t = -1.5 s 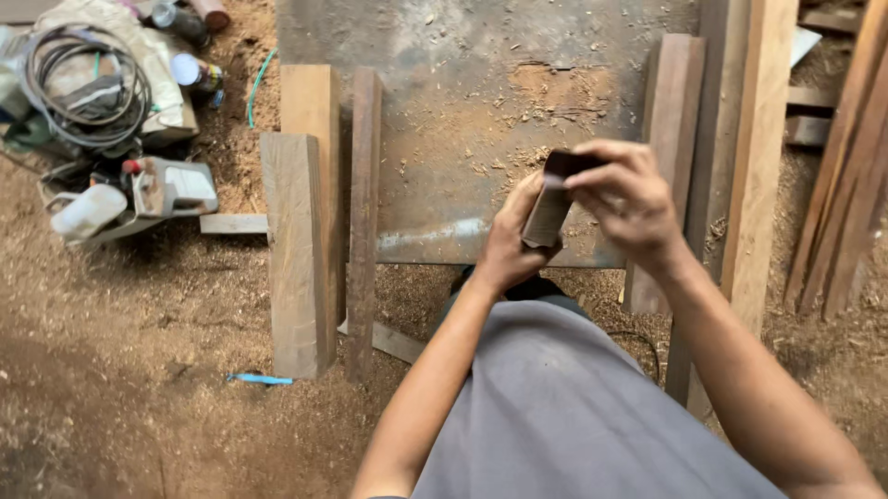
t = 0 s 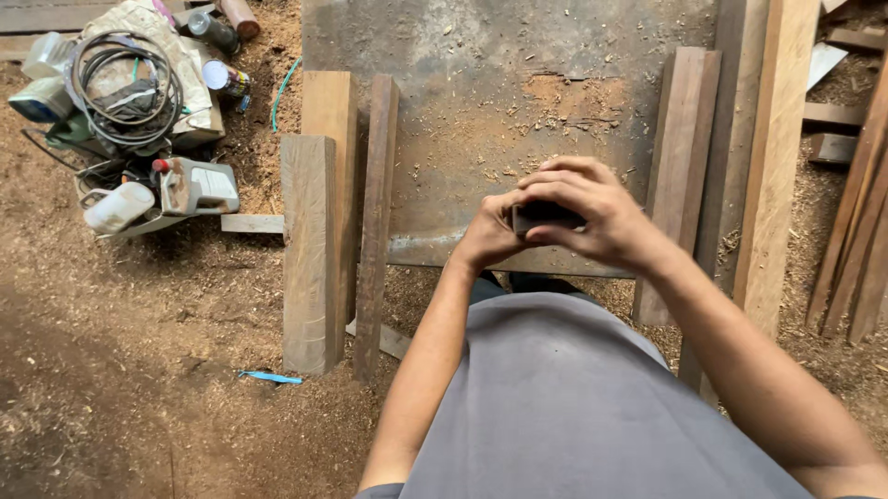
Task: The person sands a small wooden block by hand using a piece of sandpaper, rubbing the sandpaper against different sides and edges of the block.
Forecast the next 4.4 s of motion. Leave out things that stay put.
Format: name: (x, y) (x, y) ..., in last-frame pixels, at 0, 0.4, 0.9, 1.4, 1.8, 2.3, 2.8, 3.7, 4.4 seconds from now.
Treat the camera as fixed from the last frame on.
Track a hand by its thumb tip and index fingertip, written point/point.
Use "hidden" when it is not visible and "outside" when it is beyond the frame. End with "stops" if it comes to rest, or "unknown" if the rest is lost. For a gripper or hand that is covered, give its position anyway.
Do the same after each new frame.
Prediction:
brown wooden block: (519, 222) (533, 216) (536, 210) (538, 210) (531, 217) (515, 220) hidden hidden (475, 210)
dark piece of sandpaper: (547, 215) (567, 214) (592, 194) (577, 198) (559, 208) (534, 213) (507, 242) (491, 210) (488, 223)
left hand: (554, 235)/(551, 205) (570, 237)/(566, 208) (564, 217)/(539, 155) (573, 242)/(549, 163) (563, 228)/(557, 170) (554, 221)/(545, 176) (544, 206)/(547, 174) (533, 215)/(534, 187) (537, 244)/(542, 210)
right hand: (534, 243)/(527, 199) (554, 223)/(543, 204) (586, 218)/(580, 163) (580, 212)/(569, 187) (565, 221)/(551, 201) (525, 232)/(524, 197) (490, 269)/(490, 231) (468, 220)/(478, 186) (478, 234)/(496, 192)

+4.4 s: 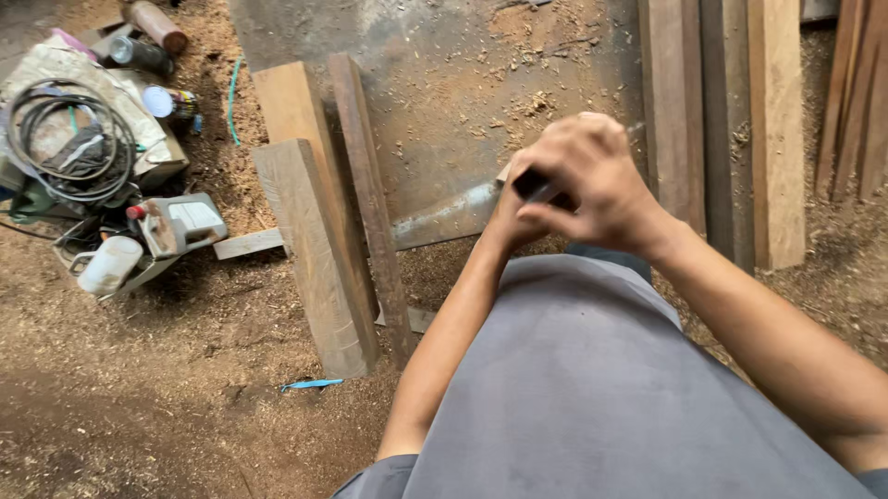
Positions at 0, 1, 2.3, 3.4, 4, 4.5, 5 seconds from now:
brown wooden block: (506, 175) hidden (520, 191) (555, 148) (526, 167) (533, 169) (525, 184)
dark piece of sandpaper: (541, 187) (540, 190) (546, 187) (552, 140) (514, 144) (517, 151) (525, 157)
left hand: (581, 194)/(581, 157) (565, 202)/(554, 150) (565, 205)/(546, 137) (545, 142)/(532, 122) (507, 148)/(491, 147) (514, 142)/(506, 151) (494, 159)/(501, 164)
right hand: (533, 202)/(542, 152) (518, 221)/(519, 159) (530, 206)/(541, 153) (566, 120)/(528, 115) (515, 114)/(494, 122) (519, 128)/(505, 137) (535, 179)/(528, 164)

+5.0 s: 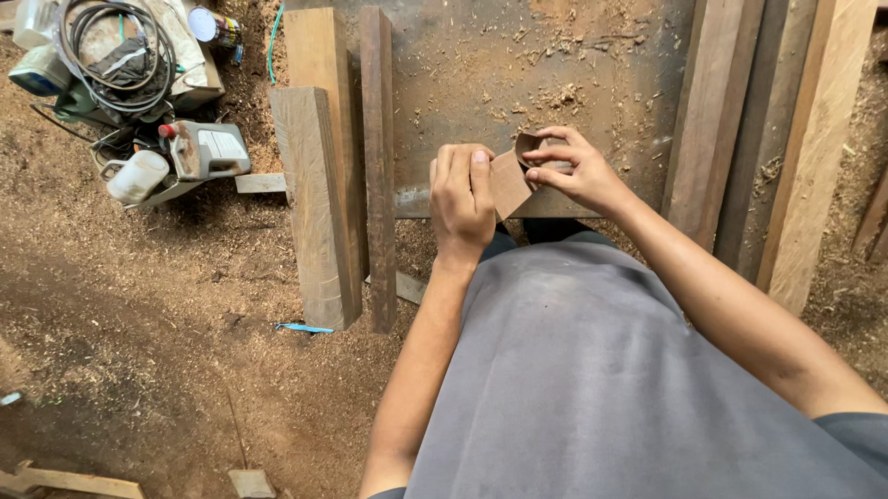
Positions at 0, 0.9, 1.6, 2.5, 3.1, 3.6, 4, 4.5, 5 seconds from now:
brown wooden block: (506, 184) (510, 178) (507, 182) (500, 182) (521, 173) (518, 173) (508, 178) (506, 185) (495, 203)
dark piece of sandpaper: (529, 150) (531, 145) (528, 157) (500, 151) (543, 146) (540, 144) (538, 146) (540, 156) (519, 170)
left hand: (476, 152)/(487, 157) (468, 146)/(480, 152) (466, 151)/(476, 156) (465, 143)/(480, 152) (475, 146)/(488, 153) (475, 146)/(488, 154) (450, 160)/(466, 166) (445, 163)/(461, 169) (460, 169)/(472, 172)
right hand: (534, 175)/(531, 158) (530, 160)/(528, 157) (524, 157)/(519, 153) (525, 178)/(522, 176) (541, 165)/(536, 159) (543, 166)/(542, 167) (538, 155)/(534, 151) (535, 177)/(530, 161) (524, 186)/(520, 184)

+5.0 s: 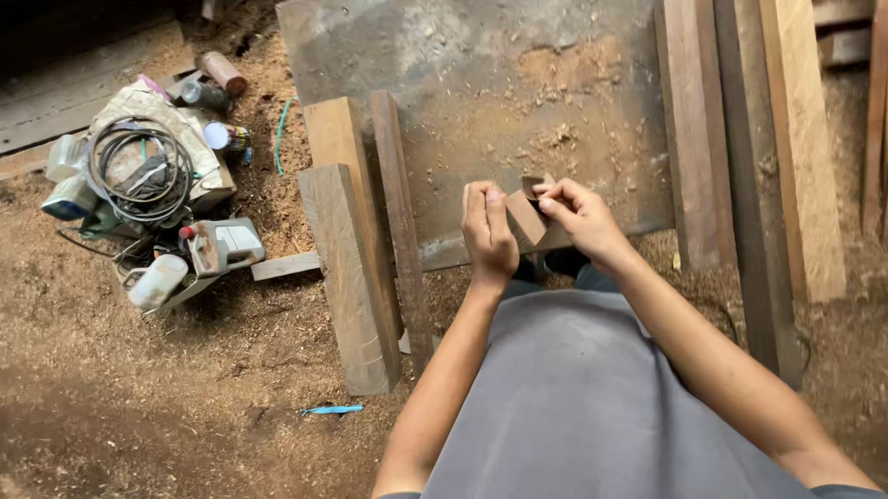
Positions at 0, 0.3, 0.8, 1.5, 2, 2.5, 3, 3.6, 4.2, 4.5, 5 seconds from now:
brown wooden block: (524, 218) (522, 223) (532, 214) (519, 205) (525, 203) (518, 216) (509, 222) (506, 208) (519, 195) (521, 187) (515, 197)
dark piece of sandpaper: (534, 191) (521, 197) (527, 196) (584, 167) (548, 176) (531, 198) (524, 192) (540, 189) (517, 202) (526, 174) (530, 177)
left hand: (489, 192)/(498, 195) (492, 191)/(501, 194) (494, 175)/(504, 180) (463, 159)/(477, 160) (477, 159)/(474, 137) (487, 179)/(505, 172) (476, 187)/(493, 179) (453, 187)/(473, 184) (462, 178)/(484, 178) (468, 171)/(488, 171) (474, 171)/(493, 169)
right hand: (542, 204)/(537, 204) (537, 215)/(534, 216) (548, 196)/(538, 196) (591, 149)/(587, 148) (561, 177)/(555, 173) (548, 213)/(538, 192) (535, 210)/(530, 181) (542, 199)/(544, 189) (540, 213)/(528, 191) (545, 193)/(538, 179) (541, 184)/(535, 170)

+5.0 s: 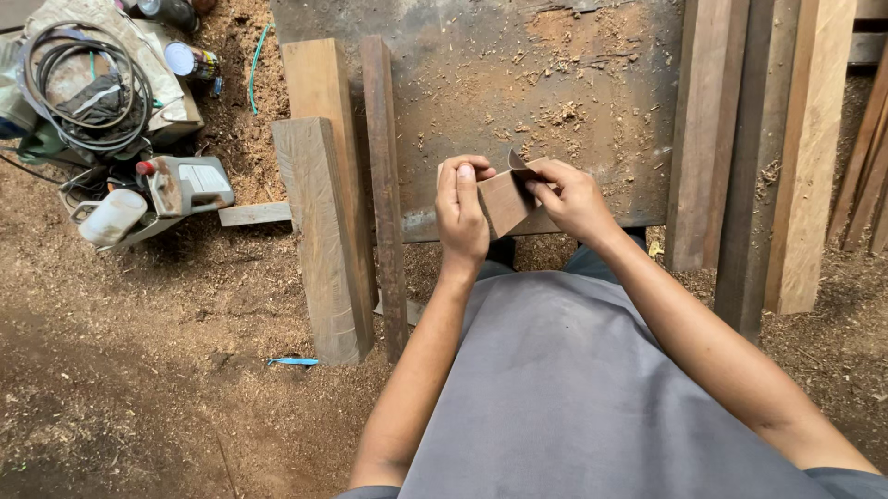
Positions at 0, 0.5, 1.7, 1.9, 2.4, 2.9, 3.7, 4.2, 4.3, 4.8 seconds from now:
brown wooden block: (504, 201) (497, 209) (502, 206) (507, 208) (530, 182) (525, 164) (509, 168) (513, 170) (499, 169) (498, 174)
dark piece of sandpaper: (522, 176) (519, 179) (514, 220) (523, 218) (562, 208) (553, 186) (542, 182) (544, 175) (519, 182) (522, 182)
left hand: (463, 168)/(484, 166) (463, 170)/(483, 172) (477, 168)/(488, 169) (491, 162)/(504, 164) (506, 128)/(511, 120) (501, 113)/(504, 104) (463, 119)/(464, 112) (467, 127)/(467, 118) (461, 128)/(462, 120) (459, 133)/(459, 124)
right hand: (533, 186)/(528, 169) (527, 197)/(532, 189) (519, 249)/(518, 240) (527, 251)/(527, 234) (545, 235)/(565, 180) (537, 217)/(545, 144) (529, 216)/(526, 142) (536, 206)/(525, 133) (528, 224)/(513, 152) (524, 225)/(512, 156)

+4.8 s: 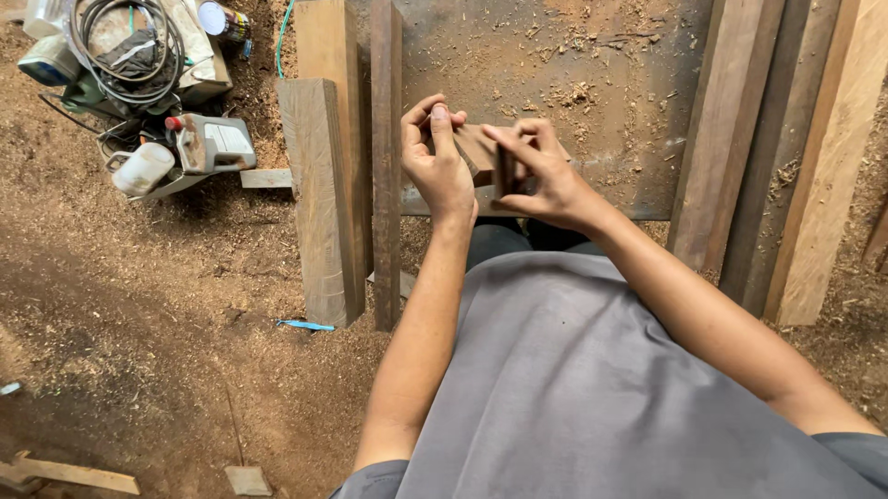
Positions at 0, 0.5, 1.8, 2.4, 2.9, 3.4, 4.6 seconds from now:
brown wooden block: (476, 152) (489, 165) (528, 155) (528, 181) (523, 195) (579, 148) (556, 218)
dark piece of sandpaper: (505, 164) (509, 159) (554, 154) (565, 144) (594, 143) (701, 85) (580, 241)
left hand: (438, 109)/(439, 100) (463, 125)/(466, 110) (511, 113)/(523, 111) (534, 219)/(503, 151) (517, 221)/(505, 195) (559, 189)/(549, 160) (590, 228)/(590, 196)
right hand: (507, 207)/(494, 136) (520, 201)/(516, 137) (552, 144)/(543, 137) (561, 145)/(564, 134) (586, 149)/(591, 137) (691, 94)/(698, 82) (557, 279)/(578, 229)

